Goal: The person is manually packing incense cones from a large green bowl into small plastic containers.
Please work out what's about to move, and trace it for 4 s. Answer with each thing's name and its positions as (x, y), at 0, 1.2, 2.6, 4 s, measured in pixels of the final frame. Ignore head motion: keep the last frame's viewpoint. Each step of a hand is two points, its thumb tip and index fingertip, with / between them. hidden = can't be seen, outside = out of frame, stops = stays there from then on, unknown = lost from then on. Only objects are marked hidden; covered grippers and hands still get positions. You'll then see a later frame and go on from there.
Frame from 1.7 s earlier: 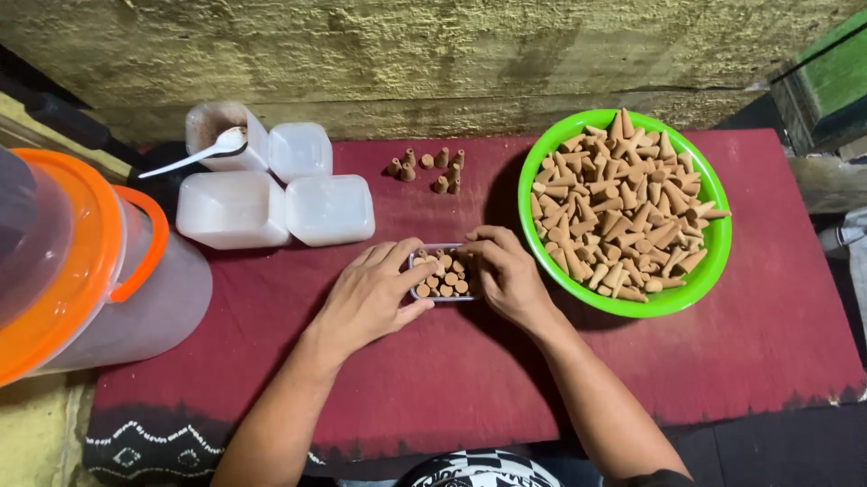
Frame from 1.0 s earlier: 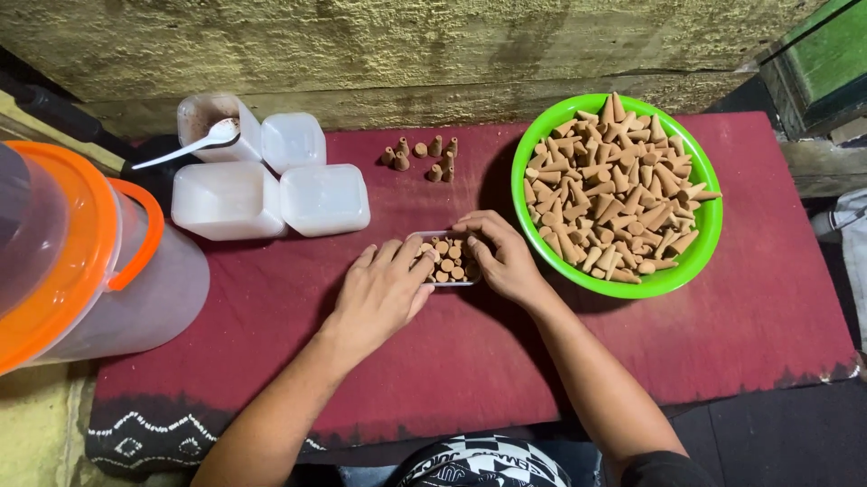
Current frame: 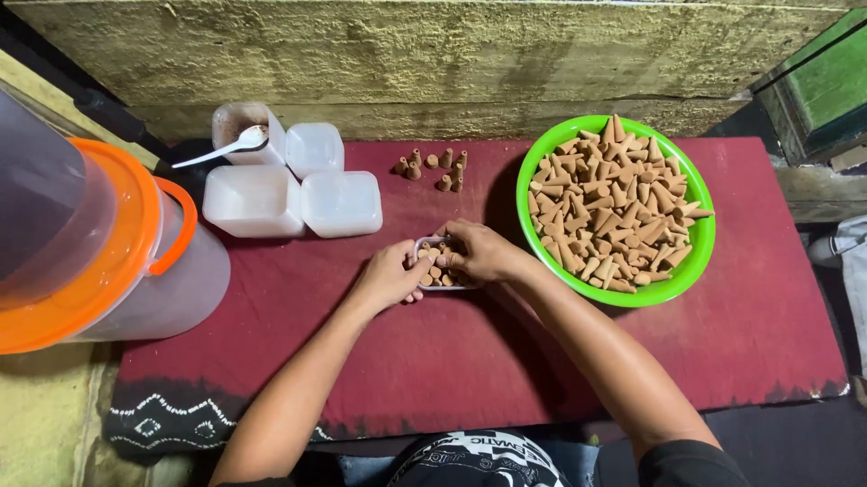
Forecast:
small clear plastic container of incense cones: (444, 264) (453, 263) (484, 292) (469, 273)
left hand: (431, 263)/(419, 273) (440, 259)/(430, 243) (476, 304)/(478, 277) (445, 267)/(456, 288)
right hand: (435, 263)/(439, 245) (471, 307)/(472, 234) (493, 312)/(494, 285) (492, 295)/(502, 261)

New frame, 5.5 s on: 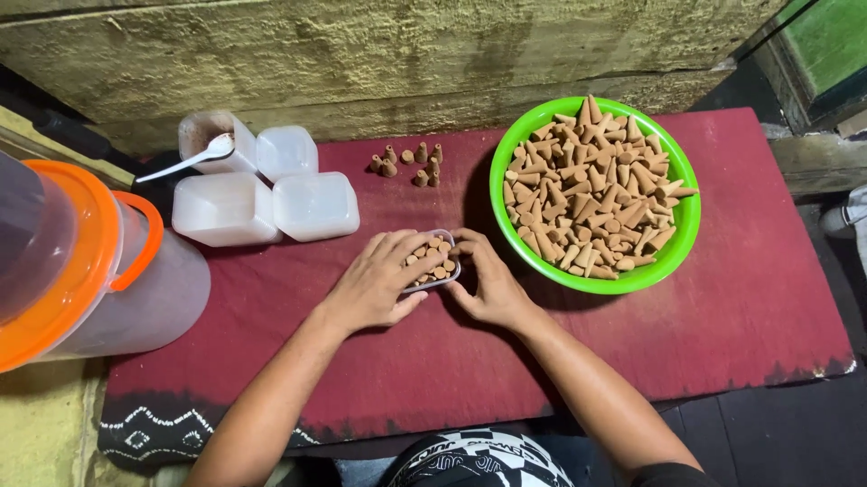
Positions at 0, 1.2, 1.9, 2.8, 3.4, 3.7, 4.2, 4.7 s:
left hand: (426, 296)/(440, 260) (429, 289)/(432, 265) (428, 286)/(434, 263) (428, 287)/(428, 265) (426, 287)/(430, 266) (426, 290)/(428, 257) (404, 297)/(405, 264) (402, 290)/(401, 258)
right hand: (445, 282)/(451, 254) (597, 258)/(596, 240) (568, 249)/(561, 239) (437, 267)/(443, 260) (433, 262)/(441, 258) (436, 266)/(447, 252) (434, 282)/(429, 260) (432, 287)/(430, 252)

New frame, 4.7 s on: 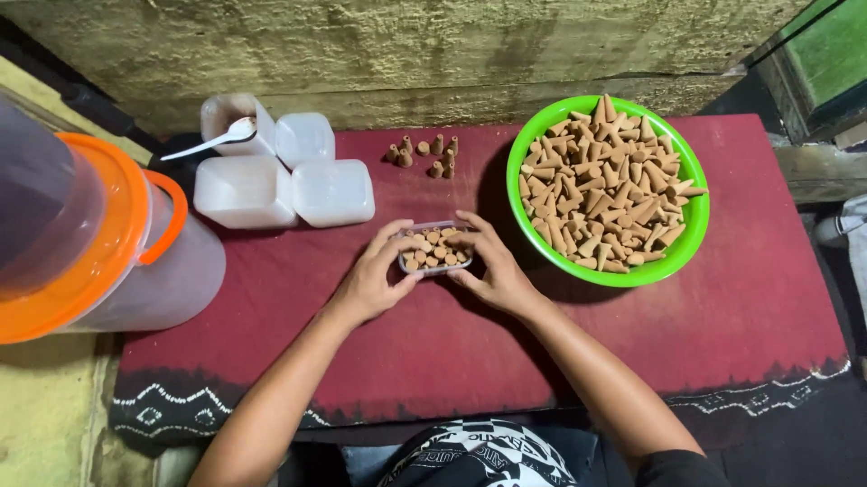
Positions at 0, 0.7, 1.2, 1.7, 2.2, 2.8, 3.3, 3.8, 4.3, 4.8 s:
small clear plastic container of incense cones: (435, 249) (451, 248) (451, 257) (453, 275) (452, 293) (456, 282) (450, 296) (451, 263) stops
left hand: (420, 276)/(420, 244) (455, 283)/(440, 237) (459, 326)/(435, 212) (452, 304)/(443, 254) (450, 320)/(441, 279) (440, 298)/(454, 290) (443, 306)/(448, 316) (410, 291)/(450, 291) (443, 273)/(421, 219) (430, 265)/(427, 228)
right hand: (449, 273)/(449, 239) (459, 280)/(456, 250) (462, 290)/(465, 243) (463, 300)/(458, 259) (475, 327)/(486, 242) (484, 284)/(492, 262) (491, 311)/(485, 298) (478, 280)/(470, 228) (456, 277)/(451, 233) (458, 260)/(458, 222)

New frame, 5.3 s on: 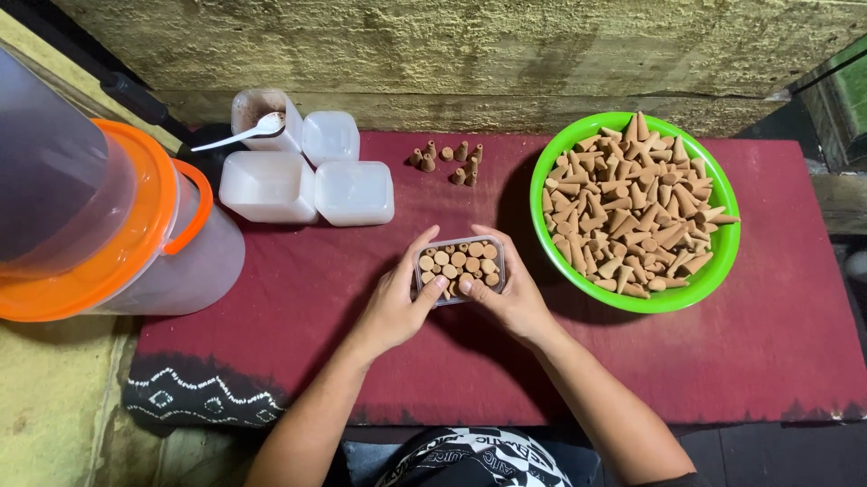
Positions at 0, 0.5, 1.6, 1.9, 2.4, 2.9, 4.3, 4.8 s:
left hand: (441, 284)/(436, 228) (449, 292)/(428, 223) (448, 261)/(439, 244) (453, 260)/(444, 234) (432, 242)/(437, 232) (412, 242)/(421, 222) (442, 281)/(456, 251) (440, 279)/(460, 267)
right hand: (461, 286)/(478, 225) (473, 269)/(476, 225) (473, 250)/(456, 235) (452, 274)/(463, 223) (471, 265)/(479, 217) (492, 260)/(499, 216) (482, 279)/(498, 243) (480, 278)/(469, 266)

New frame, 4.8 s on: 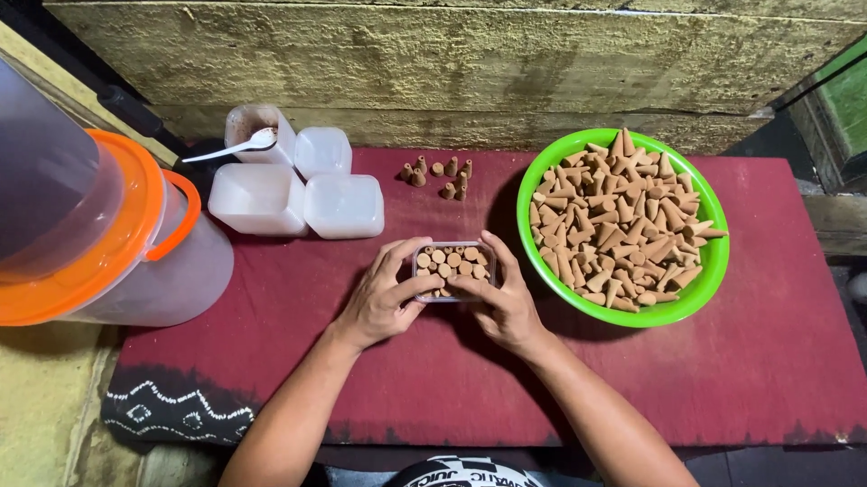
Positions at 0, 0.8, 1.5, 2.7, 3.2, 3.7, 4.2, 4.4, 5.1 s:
large green bowl of incense cones: (623, 227) (623, 227) (616, 232) (616, 233) (617, 232) (619, 232) (614, 238) (603, 238) (606, 238)
left hand: (425, 292)/(444, 279) (406, 293)/(423, 256) (530, 206)/(533, 161) (526, 223)/(533, 187) (522, 223)/(529, 188) (526, 224)/(534, 183) (575, 207)/(581, 189) (636, 180)/(635, 157) (655, 257)/(647, 265)
right hand: (465, 291)/(452, 279) (500, 314)/(486, 297) (534, 232)/(538, 211) (560, 267)/(551, 246) (626, 217)/(620, 200) (606, 220)/(611, 188) (708, 220)/(718, 194) (710, 226)/(723, 194) (711, 227)/(718, 193)

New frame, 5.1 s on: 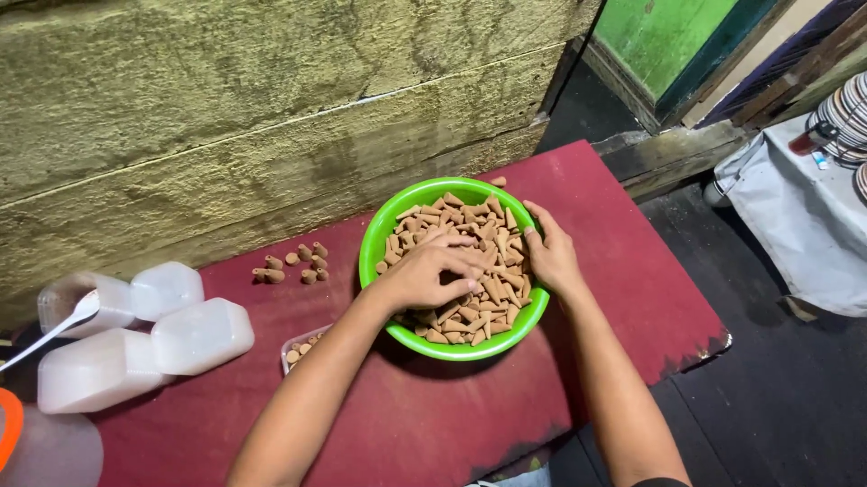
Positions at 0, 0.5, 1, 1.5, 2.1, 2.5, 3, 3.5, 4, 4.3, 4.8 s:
brown incense cone: (497, 181) (497, 181) (531, 187) (493, 219) hidden hidden hidden hidden hidden hidden hidden
left hand: (476, 285)/(476, 292) (402, 216)/(398, 205) (395, 215)/(401, 196) (395, 215)/(400, 195) (482, 293)/(498, 258) (472, 228)/(473, 206) (480, 320)/(493, 290) (374, 234)/(375, 215) (379, 239)/(376, 216) stops
right hand: (530, 228)/(524, 198) (549, 223)/(534, 219) (523, 197)/(516, 184) (502, 215)/(502, 193) (513, 214)/(504, 184) (516, 217)/(505, 187) (515, 215)/(503, 186) (405, 241)/(404, 213) (434, 275)/(436, 255) (460, 310)/(461, 241) (438, 270)/(434, 236)

